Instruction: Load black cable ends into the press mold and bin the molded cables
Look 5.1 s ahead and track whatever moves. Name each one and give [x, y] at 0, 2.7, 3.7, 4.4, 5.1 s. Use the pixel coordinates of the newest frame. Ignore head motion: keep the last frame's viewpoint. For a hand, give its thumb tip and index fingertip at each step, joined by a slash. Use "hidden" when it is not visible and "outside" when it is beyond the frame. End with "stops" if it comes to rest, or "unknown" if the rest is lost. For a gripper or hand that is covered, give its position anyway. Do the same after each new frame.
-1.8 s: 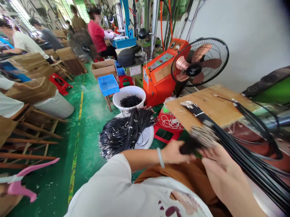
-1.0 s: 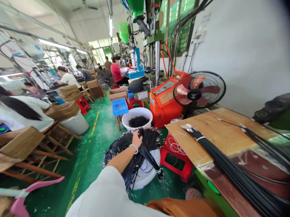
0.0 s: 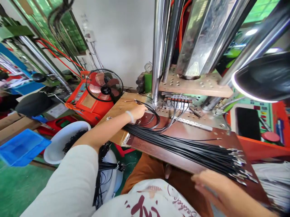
small bunch of black cables: [155, 118] [161, 111] [147, 107] [147, 110] [154, 108]
slotted metal fixture bar: [193, 124] [193, 124] [193, 124] [192, 137] [194, 126]
slotted metal fixture bar: [178, 99] [201, 120] [193, 120] stops
left hand: [144, 112]/[145, 115] [199, 101]/[204, 106] [136, 99]/[133, 104] [150, 121]/[153, 118] [185, 144]/[186, 134]
right hand: [195, 185]/[192, 183] [247, 155]/[241, 139] [145, 136]/[144, 120] [204, 143]/[201, 140] [237, 162]/[235, 154]

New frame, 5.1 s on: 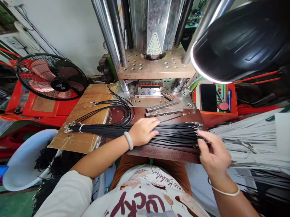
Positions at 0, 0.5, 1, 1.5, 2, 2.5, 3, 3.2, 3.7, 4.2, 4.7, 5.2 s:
slotted metal fixture bar: [164, 113] [167, 113] [168, 111] [170, 111] [178, 111] [178, 111] [178, 111] [178, 111] [178, 111] [163, 119] [154, 124] [155, 124]
small bunch of black cables with metal tips: hidden hidden hidden hidden hidden hidden [163, 123] [175, 124] [173, 116] [150, 128] [149, 115] [152, 118]
left hand: [158, 134]/[158, 122] [151, 117]/[148, 113] [147, 114]/[145, 113] [149, 115]/[147, 114] [149, 111]/[149, 108] [146, 132]/[144, 130] [152, 131]/[146, 127] [170, 132]/[161, 129] [166, 123]/[163, 125] [164, 116]/[173, 118] [156, 102]/[159, 102] [157, 105]/[159, 104]
right hand: [199, 141]/[198, 134] [204, 139]/[205, 133] [202, 140]/[204, 135] [202, 140]/[203, 135] [201, 140]/[202, 135] [200, 139]/[200, 135] [200, 140]/[200, 136] [201, 139]/[200, 135] [192, 132]/[192, 124] unknown

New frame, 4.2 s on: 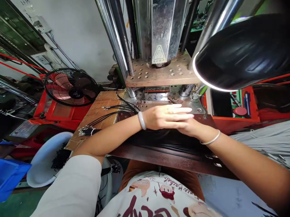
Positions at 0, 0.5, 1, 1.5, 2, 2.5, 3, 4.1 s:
slotted metal fixture bar: [170, 126] [161, 130] [162, 130] [162, 130] [162, 130] [166, 130] [169, 129] [171, 129]
small bunch of black cables with metal tips: [156, 134] [155, 120] [158, 124] [161, 132] [162, 141] [162, 144] [165, 143] [165, 144]
left hand: [171, 122]/[180, 124] [162, 108]/[165, 108] [164, 111]/[166, 110] [164, 119]/[167, 118] [158, 125]/[164, 126] [161, 128]/[164, 131] [164, 132]/[164, 135] [161, 128]/[162, 130]

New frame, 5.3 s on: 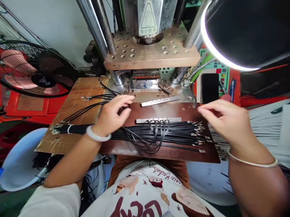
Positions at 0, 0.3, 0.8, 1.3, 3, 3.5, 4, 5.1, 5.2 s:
slotted metal fixture bar: [159, 121] [159, 121] [159, 121] [159, 121] hidden hidden [158, 119] [148, 82] [146, 84]
small bunch of black cables with metal tips: [150, 139] [149, 138] [149, 138] [151, 139] hidden hidden [148, 137] [141, 99] [141, 101]
left hand: [129, 110]/[134, 100] [94, 93]/[93, 90] [100, 98]/[100, 94] [101, 98]/[101, 95] [105, 188]/[103, 193] unknown
right hand: [200, 109]/[197, 109] [186, 123]/[186, 123] [177, 118]/[174, 117] [175, 120]/[170, 121] unknown

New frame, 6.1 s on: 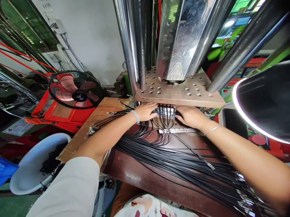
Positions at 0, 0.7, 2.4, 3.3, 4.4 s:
slotted metal fixture bar: [166, 110] [159, 108] [163, 114] [163, 114] hidden
left hand: [155, 114]/[156, 105] [118, 160]/[123, 156] unknown
right hand: [177, 116]/[174, 108] [172, 113]/[169, 111] [210, 202]/[198, 193] [211, 202]/[200, 192] [209, 157]/[211, 157]

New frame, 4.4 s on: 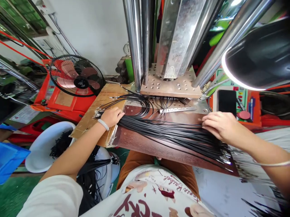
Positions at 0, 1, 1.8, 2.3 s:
few black cables with metal tips: hidden [180, 126] [185, 122] [178, 123]
left hand: [123, 113]/[120, 115] [167, 119]/[165, 121] [170, 125]/[166, 125] [177, 128]/[175, 123]
right hand: [201, 126]/[203, 128] [194, 110]/[191, 109] [227, 125]/[228, 121] [185, 128]/[180, 119]

